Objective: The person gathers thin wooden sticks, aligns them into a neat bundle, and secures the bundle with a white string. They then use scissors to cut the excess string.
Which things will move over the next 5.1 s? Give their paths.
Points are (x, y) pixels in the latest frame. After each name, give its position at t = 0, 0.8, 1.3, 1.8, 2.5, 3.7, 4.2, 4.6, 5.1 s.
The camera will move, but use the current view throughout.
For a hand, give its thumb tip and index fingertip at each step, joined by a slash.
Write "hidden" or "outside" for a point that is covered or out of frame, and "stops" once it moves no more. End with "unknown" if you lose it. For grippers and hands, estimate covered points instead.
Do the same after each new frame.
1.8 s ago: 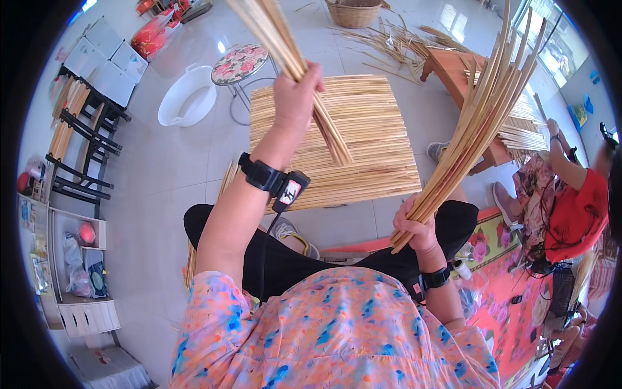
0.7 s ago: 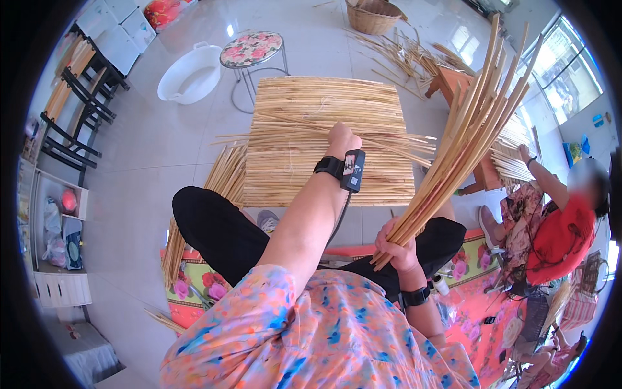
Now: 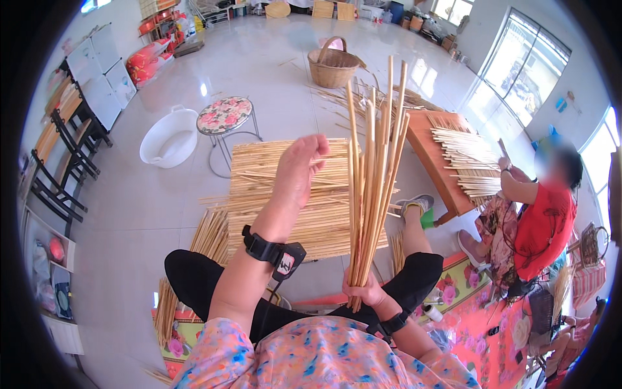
large bundle of wooden sticks: (372, 199) (335, 204) (309, 211) (352, 206) (433, 196) (442, 201) (440, 206) (436, 206) (431, 204)
small bunch of wooden sticks: hidden (188, 169) (217, 179) (216, 144) (256, 144) (253, 164) (297, 196) stops
left hand: (311, 137)/(322, 136) (137, 77)/(156, 67) (234, 85)/(239, 104) (70, 102)/(71, 110) (213, 39)/(223, 53) (238, 141)/(244, 150) (300, 201)/(306, 205) (295, 201)/(303, 205) (291, 203)/(293, 210)
right hand: (345, 291)/(350, 285) (353, 286)/(354, 280) (348, 282)/(345, 271) (378, 276)/(376, 266) (400, 242)/(403, 236) (398, 249)/(402, 242) (396, 254)/(402, 246) (392, 256)/(397, 246) (387, 258)/(391, 250)

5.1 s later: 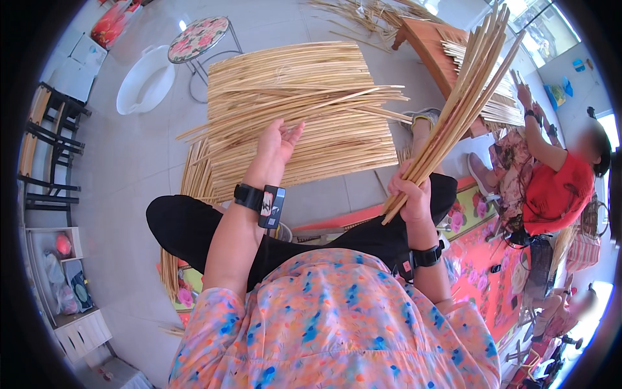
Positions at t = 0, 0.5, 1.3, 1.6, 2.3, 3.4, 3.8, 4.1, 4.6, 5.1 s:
large bundle of wooden sticks: (453, 122) (451, 120) (457, 120) (451, 118) (354, 111) (332, 148) (353, 110) (356, 106) (334, 107) (365, 102)
small bunch of wooden sticks: hidden hidden hidden hidden hidden (164, 95) (205, 99) (184, 143) (225, 147) (190, 114)
left hand: (280, 118)/(284, 125) (293, 127)/(288, 121) (295, 123)/(294, 122) (290, 125)/(290, 122) (329, 98)/(352, 89) (52, 89)/(53, 90) (55, 121)/(65, 100) (141, 52)/(153, 46) (230, 44)/(240, 45) (99, 57)/(107, 60)
right hand: (398, 181)/(403, 172) (396, 184)/(401, 182) (400, 182)/(405, 173) (396, 183)/(401, 173) (341, 221)/(342, 208) (390, 206)/(383, 195) (401, 184)/(399, 174) (394, 183)/(394, 178) (378, 183)/(381, 179) (407, 178)/(403, 166)

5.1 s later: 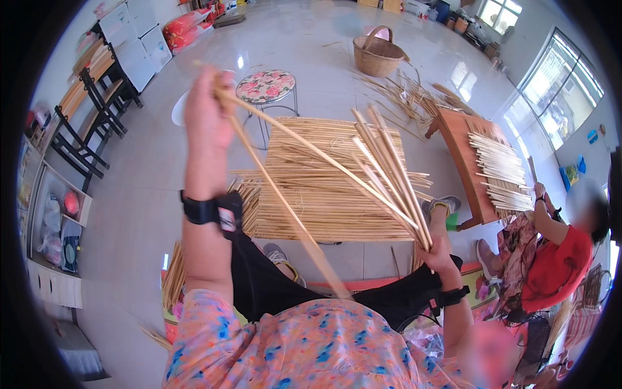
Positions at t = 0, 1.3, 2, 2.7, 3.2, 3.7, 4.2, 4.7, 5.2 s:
large bundle of wooden sticks: (397, 183) (386, 182) (384, 158) (386, 158) (436, 171) (408, 170) (422, 164) (448, 168) (454, 182)
small bunch of wooden sticks: (272, 156) (272, 153) (293, 143) (279, 133) (244, 129) (296, 139) (296, 108) (322, 123) (266, 122)
left hand: (212, 69)/(218, 76) (254, 61)/(259, 70) (322, 76)/(319, 79) (288, 59)/(287, 62) (142, 78)/(151, 80) (338, 85)/(340, 77) (298, 26)/(317, 35) (342, 70)/(345, 70) (294, 127)/(291, 132)
right hand: (420, 251)/(418, 241) (417, 239)/(416, 231) (426, 221)/(431, 217) (430, 219)/(434, 213) (441, 233)/(441, 224) (411, 238)/(410, 235) (408, 246)/(407, 240) (411, 242)/(412, 238) (415, 242)/(417, 242)

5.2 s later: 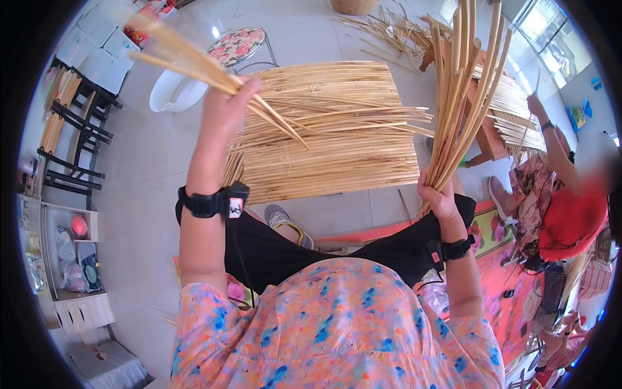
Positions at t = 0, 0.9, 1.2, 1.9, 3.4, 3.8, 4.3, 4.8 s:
large bundle of wooden sticks: (459, 117) (461, 121) (454, 121) (336, 132) (417, 145) (348, 149) (261, 115) (274, 90)
small bunch of wooden sticks: (224, 83) (320, 131) (320, 131) hidden hidden hidden hidden hidden
left hand: (255, 80)/(255, 86) (318, 141)/(321, 147) (320, 143)/(324, 145) (352, 151)/(355, 136) (318, 162)/(325, 157) (352, 177)/(358, 158) (285, 103)/(287, 107) (312, 108)/(308, 111)
right hand: (421, 188)/(423, 188) (418, 196)/(420, 191) (408, 199)/(410, 193) (358, 220)/(360, 215) (399, 174)/(394, 181) (347, 208)/(348, 207) (365, 187)/(351, 182) (362, 187)/(360, 184)

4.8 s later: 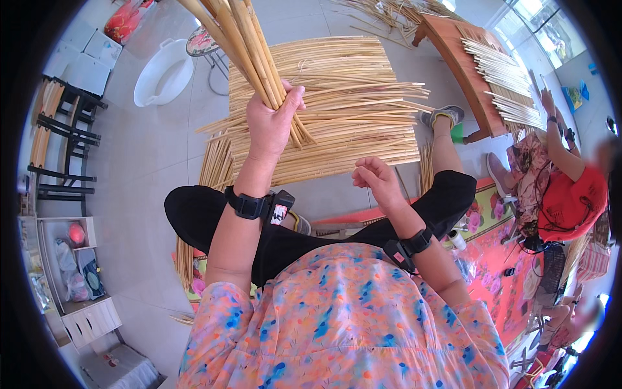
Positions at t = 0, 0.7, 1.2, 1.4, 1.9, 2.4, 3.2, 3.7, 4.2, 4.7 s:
large bundle of wooden sticks: (259, 70) (372, 84) (431, 108) (439, 106) (445, 110) (424, 111) (472, 135) (465, 126) (426, 85) (299, 179)
left hand: (302, 86)/(297, 90) (353, 123)/(351, 105) (313, 161)/(313, 152) (312, 158)/(312, 150) (312, 159)/(312, 152) (313, 150)/(313, 143) (314, 136)/(315, 133) (304, 145)/(310, 138) (302, 154)/(306, 144) (292, 156)/(295, 147)
right hand: (359, 167)/(357, 164) (347, 164)/(352, 158) (389, 154)/(395, 156) (396, 152)/(400, 155) (404, 154)/(407, 159) (394, 164)/(398, 167) (413, 195)/(420, 199) (403, 179)/(410, 181) (393, 140)/(398, 142) (350, 181)/(352, 172)

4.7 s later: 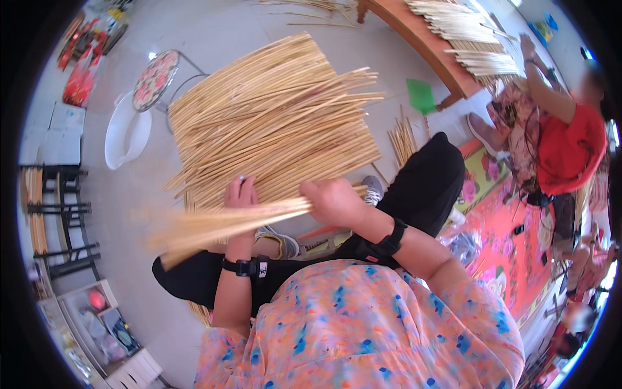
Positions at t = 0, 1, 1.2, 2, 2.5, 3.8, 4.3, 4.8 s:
large bundle of wooden sticks: (258, 216) (247, 218) (246, 206) (312, 79) (371, 79) (341, 71) (336, 76) (335, 82)
left hand: (251, 189)/(251, 179) (253, 175)/(250, 168) (253, 174)/(249, 166) (226, 185)/(223, 181) (240, 183)/(237, 176) (245, 190)/(244, 185) stops
right hand: (310, 202)/(309, 193) (314, 200)/(308, 193) (317, 192)/(311, 185) (333, 146)/(342, 139) (349, 147)/(355, 149) (342, 144)/(349, 144) stops

